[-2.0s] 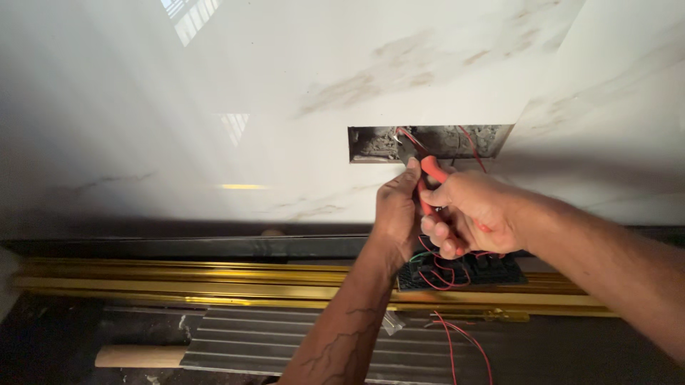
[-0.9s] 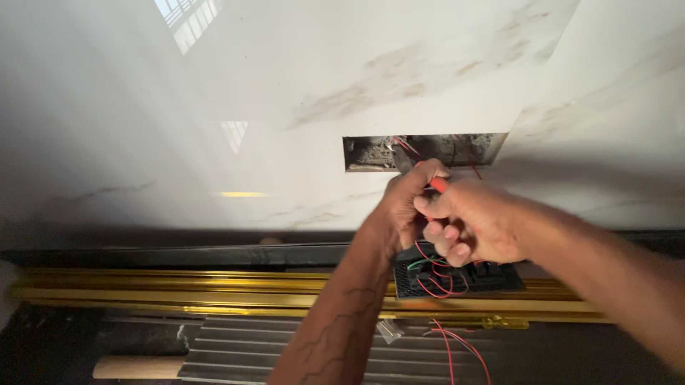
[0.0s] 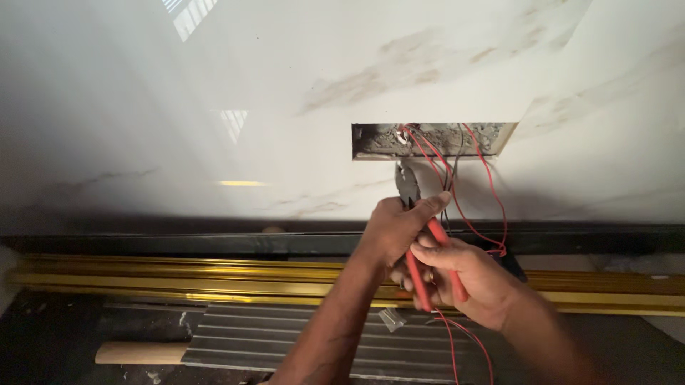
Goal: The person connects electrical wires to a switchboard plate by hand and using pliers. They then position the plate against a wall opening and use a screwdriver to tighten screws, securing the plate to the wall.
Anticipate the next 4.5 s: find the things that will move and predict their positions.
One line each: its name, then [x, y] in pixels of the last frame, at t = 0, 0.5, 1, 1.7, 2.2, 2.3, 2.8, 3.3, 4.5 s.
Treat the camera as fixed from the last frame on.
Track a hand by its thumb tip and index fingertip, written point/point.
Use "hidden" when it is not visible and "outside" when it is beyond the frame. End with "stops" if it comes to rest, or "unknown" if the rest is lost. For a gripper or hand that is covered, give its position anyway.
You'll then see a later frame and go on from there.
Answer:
red-handled pliers: [425, 233] [424, 193] [421, 187] [458, 196] [452, 230] [456, 239] [466, 235] [472, 156] [451, 165]
bunch of red and black wires: [441, 176] [443, 160] [440, 162] [442, 166] [445, 170] [448, 170] [421, 205] [417, 206] [425, 220]
black switchboard plate: [505, 267] [505, 267] [505, 267] [505, 267] [505, 267] [505, 267] [431, 266] [434, 271] [434, 271]
left hand: [441, 197]/[433, 235] [420, 159]/[435, 181] [416, 156]/[431, 173] [428, 188]/[454, 211] [430, 136]/[406, 159] [432, 134]/[410, 153] [408, 160]/[402, 164] [404, 185]/[401, 195] [408, 189]/[408, 194]
right hand: [422, 249]/[413, 255] [446, 208]/[407, 203] [441, 180]/[400, 196] [456, 227]/[465, 228] [467, 256]/[439, 262] [468, 272]/[437, 268] [488, 284]/[455, 266] [476, 208]/[512, 151] [458, 169]/[498, 162]

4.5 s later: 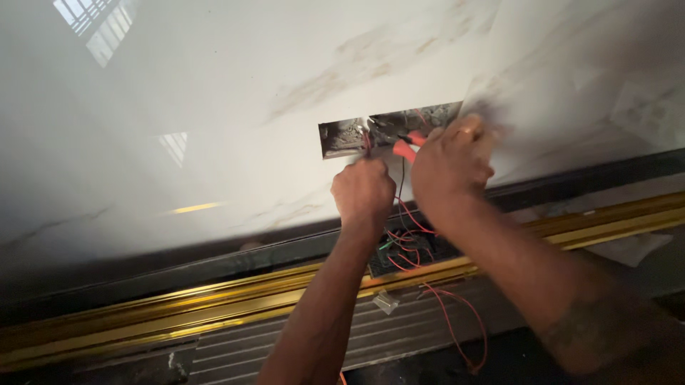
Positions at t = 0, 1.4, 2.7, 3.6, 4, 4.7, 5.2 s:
red-handled pliers: [411, 145] [365, 165] [374, 173] [372, 148] [373, 149] [384, 154] [398, 200]
bunch of red and black wires: [398, 199] [412, 152] [407, 151] [427, 132] stops
left hand: [377, 175]/[377, 179] [356, 153]/[363, 164] [369, 171]/[391, 178] [356, 145]/[362, 155] [333, 146]/[301, 141] [392, 138]/[407, 152] [349, 154]/[368, 174]
right hand: [418, 148]/[450, 136] [371, 175]/[354, 180] [378, 184]/[384, 204] [388, 137]/[360, 147] [384, 131]/[360, 143] [389, 174]/[386, 174] [406, 205]/[393, 214]

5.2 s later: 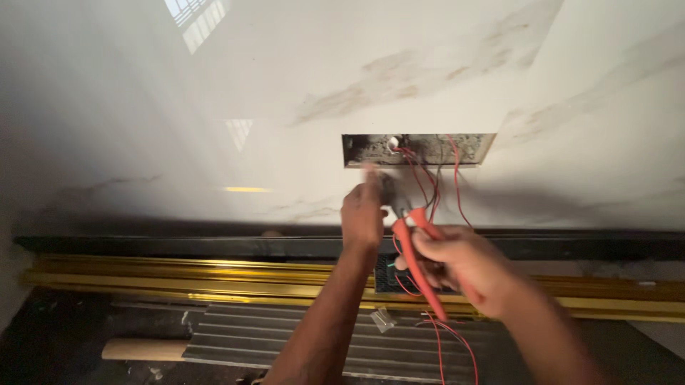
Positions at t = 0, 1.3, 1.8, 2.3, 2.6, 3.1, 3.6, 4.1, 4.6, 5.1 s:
red-handled pliers: [412, 227] [446, 167] [419, 159] [437, 171] [334, 301] [432, 201] [431, 168] [427, 165] [448, 164] [450, 168]
bunch of red and black wires: [431, 187] [382, 202] [369, 203] [358, 209] [367, 212] [389, 202] [408, 166] stops
black switchboard plate: [417, 276] [365, 282] [376, 279] stops
small white plastic fragment: hidden [402, 147] [400, 147] hidden hidden hidden [402, 310] stops
left hand: [373, 170]/[391, 192] [381, 173]/[378, 178] [378, 173]/[375, 186] [373, 179]/[375, 182] [377, 179]/[383, 189] [415, 187]/[414, 169] [405, 154]/[414, 160] [365, 159]/[350, 162] [470, 160]/[459, 183] [468, 167]/[462, 171]
right hand: [417, 234]/[405, 239] [463, 199]/[470, 195] [442, 188]/[455, 165] [432, 192]/[441, 209] [345, 313]/[333, 315] [445, 240]/[412, 220] [444, 191]/[401, 167] [420, 182]/[403, 163] [443, 206]/[430, 192] [448, 218]/[447, 213]

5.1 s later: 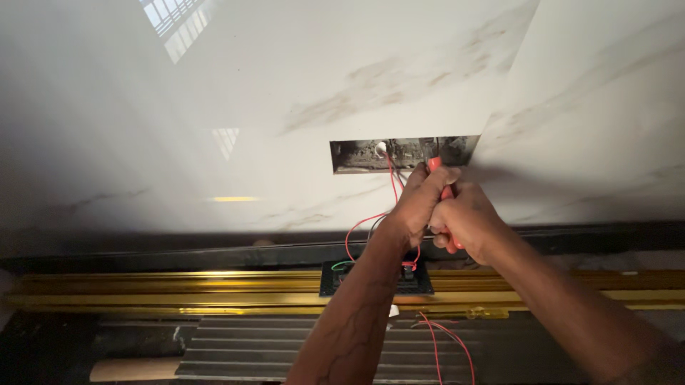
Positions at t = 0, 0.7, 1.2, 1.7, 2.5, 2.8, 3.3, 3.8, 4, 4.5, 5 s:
red-handled pliers: [436, 171] [419, 171] [422, 169] [437, 170] [426, 188] [439, 233] [460, 230] [446, 195] [448, 186] [451, 165] [450, 160]
bunch of red and black wires: [396, 187] [396, 187] [396, 187] [396, 187] [396, 187] [426, 189] [424, 234] [419, 244] [422, 239] [426, 233] [424, 231]
left hand: [453, 170]/[448, 173] [437, 164]/[419, 173] [447, 170]/[419, 194] [459, 179]/[460, 194] [445, 191]/[421, 207] [446, 162]/[419, 159] [420, 144]/[412, 142] [412, 150]/[405, 145] [410, 147]/[408, 143] stops
right hand: [435, 220]/[434, 214] [407, 201]/[400, 193] [420, 200]/[402, 179] [433, 201]/[432, 208] [420, 233]/[416, 241] [440, 255]/[421, 269] [463, 251]/[453, 267] [443, 224]/[442, 224] [445, 216]/[451, 213] [459, 187]/[471, 171] [461, 187]/[477, 173]

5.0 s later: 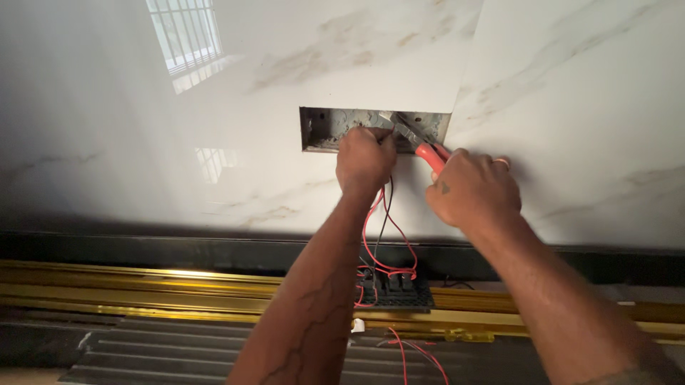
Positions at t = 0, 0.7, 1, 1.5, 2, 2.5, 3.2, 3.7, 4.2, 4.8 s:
red-handled pliers: [430, 155] [423, 168] [420, 163] [424, 159] [418, 158] [406, 171] [408, 170] [415, 186] [395, 175] [399, 176]
bunch of red and black wires: [383, 198] [375, 188] [369, 190] [367, 194] [366, 189] [370, 183] [384, 191] [376, 189] [363, 211] [371, 216]
left hand: [392, 136]/[389, 133] [390, 124]/[373, 139] [392, 127]/[386, 134] [385, 130]/[383, 130] [384, 127]/[383, 131] [371, 120]/[377, 128] [376, 121]/[372, 123] [385, 139]/[380, 132] [367, 127]/[371, 141] [368, 135]/[372, 142]
right hand: [441, 183]/[459, 173] [425, 173]/[418, 186] [419, 172]/[419, 186] [425, 166]/[420, 179] [415, 188]/[432, 193] [387, 194]/[397, 212] [393, 198]/[399, 214] [410, 196]/[408, 198] [383, 183]/[381, 194] [386, 183]/[386, 197]

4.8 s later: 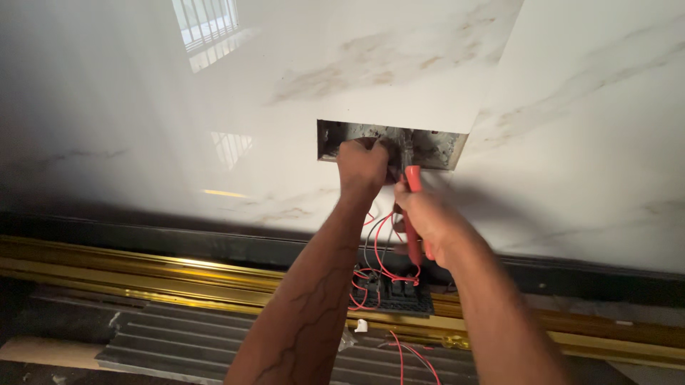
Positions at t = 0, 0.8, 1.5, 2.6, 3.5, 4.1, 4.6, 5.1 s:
red-handled pliers: [411, 182] [433, 237] [407, 168] [441, 163] [436, 265] [409, 167] [436, 162] [534, 267]
bunch of red and black wires: [383, 220] [384, 214] [374, 202] [374, 204] [376, 210] [358, 204] [357, 200] [364, 210]
left hand: [382, 140]/[385, 146] [396, 135]/[387, 140] [375, 128]/[378, 131] [381, 130]/[385, 135] [377, 139]/[378, 133] [383, 126]/[380, 127] [384, 125]/[380, 128] [396, 133]/[385, 140]
right hand: [397, 188]/[396, 201] [429, 256]/[416, 251] [403, 178]/[396, 182] [443, 192]/[467, 184] [427, 287]/[414, 286] [393, 179]/[390, 181] [428, 186]/[444, 197] [521, 285]/[521, 288]

